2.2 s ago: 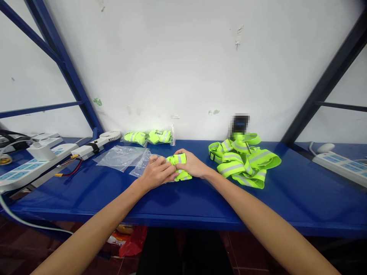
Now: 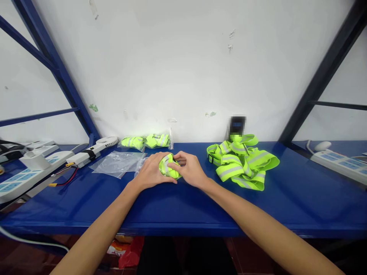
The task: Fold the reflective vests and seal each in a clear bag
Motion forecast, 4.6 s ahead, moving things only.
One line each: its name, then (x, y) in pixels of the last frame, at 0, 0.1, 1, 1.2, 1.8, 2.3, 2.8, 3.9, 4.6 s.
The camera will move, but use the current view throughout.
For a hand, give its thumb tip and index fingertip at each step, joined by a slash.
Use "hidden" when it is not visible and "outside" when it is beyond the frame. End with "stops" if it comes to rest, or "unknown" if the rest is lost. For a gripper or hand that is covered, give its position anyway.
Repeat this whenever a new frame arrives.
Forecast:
neon yellow reflective vest: (170, 167) (166, 165) (160, 167) (157, 170) stops
clear zip bag: (143, 164) (147, 163) (160, 168) (159, 171) stops
left hand: (175, 182)/(171, 154) (172, 181)/(169, 153) (183, 171)/(181, 153) (172, 147)/(175, 145) (169, 145)/(169, 149) (170, 146)/(171, 150) (175, 148)/(173, 152) (170, 146)/(169, 153) (171, 147)/(169, 153)
right hand: (169, 164)/(171, 161) (170, 171)/(166, 161) (176, 167)/(170, 170) (177, 156)/(172, 161) (175, 161)/(177, 161) (175, 162)/(174, 159) (175, 163)/(176, 164) stops

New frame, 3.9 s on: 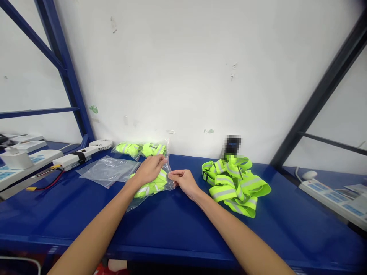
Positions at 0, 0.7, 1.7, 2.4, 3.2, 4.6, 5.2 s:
neon yellow reflective vest: (151, 184) (152, 183) (152, 185) (153, 186) (154, 188) (153, 185) (172, 158)
clear zip bag: (153, 185) (153, 184) (154, 185) (156, 185) (156, 187) (154, 184) (173, 156)
left hand: (167, 159)/(164, 166) (168, 160)/(165, 166) (168, 161)/(165, 166) (171, 166)/(171, 169) (171, 167)/(171, 171) (166, 162)/(167, 164) (136, 156)/(138, 157)
right hand: (167, 175)/(167, 175) (168, 175)/(168, 177) (169, 176)/(169, 177) (171, 172)/(172, 175) (171, 173)/(172, 176) (172, 170)/(172, 180) (193, 149)/(187, 148)

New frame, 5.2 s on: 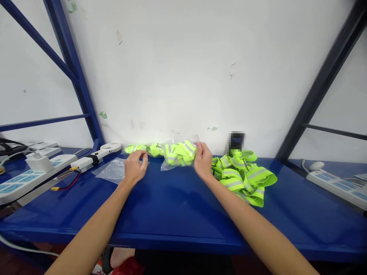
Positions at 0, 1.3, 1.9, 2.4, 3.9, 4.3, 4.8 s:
neon yellow reflective vest: (244, 165) (217, 151) (177, 156) (185, 171) (182, 166) (185, 170) (178, 178)
left hand: (146, 154)/(148, 155) (154, 162)/(155, 161) (166, 168)/(167, 154) (181, 186)/(177, 178) (157, 156)/(151, 155) (163, 166)/(162, 168) (177, 179)/(179, 164)
right hand: (200, 144)/(193, 144) (216, 133)/(211, 126) (189, 124)/(192, 117) (195, 161)/(196, 154) (195, 157)/(193, 154) (195, 159)/(193, 156) (183, 175)/(182, 157)

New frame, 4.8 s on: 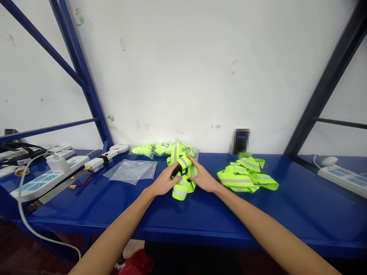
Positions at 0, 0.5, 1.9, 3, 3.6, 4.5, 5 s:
neon yellow reflective vest: (182, 175) (176, 185) (174, 181) (182, 176) (179, 168) (190, 167) (189, 168)
left hand: (182, 176)/(183, 162) (171, 186)/(180, 179) (184, 164)/(185, 144) (184, 163)/(183, 151) (176, 160)/(189, 159) (189, 163)/(174, 144) (183, 160)/(184, 155)
right hand: (188, 172)/(186, 155) (182, 185)/(174, 164) (183, 171)/(184, 157) (195, 162)/(191, 152) (196, 157)/(185, 158) (194, 161)/(193, 151) (195, 162)/(191, 164)

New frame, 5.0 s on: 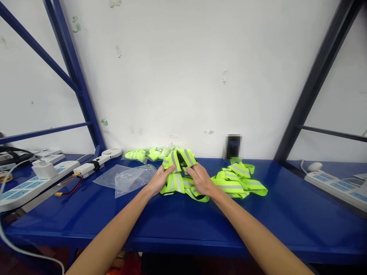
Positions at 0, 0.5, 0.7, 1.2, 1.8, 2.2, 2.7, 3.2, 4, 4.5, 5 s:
neon yellow reflective vest: (181, 174) (180, 176) (175, 179) (175, 174) (176, 174) (179, 180) (179, 187) (182, 181) (178, 186) (179, 184) (184, 179)
left hand: (175, 166)/(177, 160) (175, 173)/(174, 157) (169, 170)/(167, 157) (172, 171)/(166, 171) (174, 170)/(170, 150) (170, 164)/(179, 160) unknown
right hand: (187, 169)/(183, 170) (182, 175)/(187, 153) (178, 190)/(180, 155) (190, 179)/(179, 161) (185, 178)/(181, 160) (182, 170)/(182, 155) (181, 180)/(181, 156) (177, 179)/(175, 164) (172, 186)/(172, 169) (176, 184)/(171, 168) (183, 168)/(188, 163)

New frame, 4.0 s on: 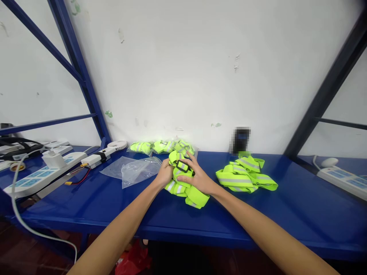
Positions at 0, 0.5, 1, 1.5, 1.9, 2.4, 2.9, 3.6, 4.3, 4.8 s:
neon yellow reflective vest: (184, 179) (185, 177) (191, 171) (192, 167) (186, 166) (191, 174) (182, 170) (176, 174) (185, 172) (184, 171)
left hand: (176, 168)/(181, 163) (178, 171)/(181, 151) (179, 159)/(181, 152) (192, 170)/(193, 167) (183, 174)/(182, 157) (189, 182)/(186, 159) (179, 171)/(179, 153) (172, 161)/(172, 166) (179, 158)/(179, 166) (186, 161)/(188, 160)
right hand: (178, 178)/(178, 161) (182, 177)/(177, 160) (190, 160)/(195, 156) (196, 157)/(200, 153) (196, 168)/(189, 163) (191, 175)/(187, 166) (187, 175)/(185, 152) (174, 188)/(174, 161) (184, 160)/(184, 167) (187, 164)/(194, 170)

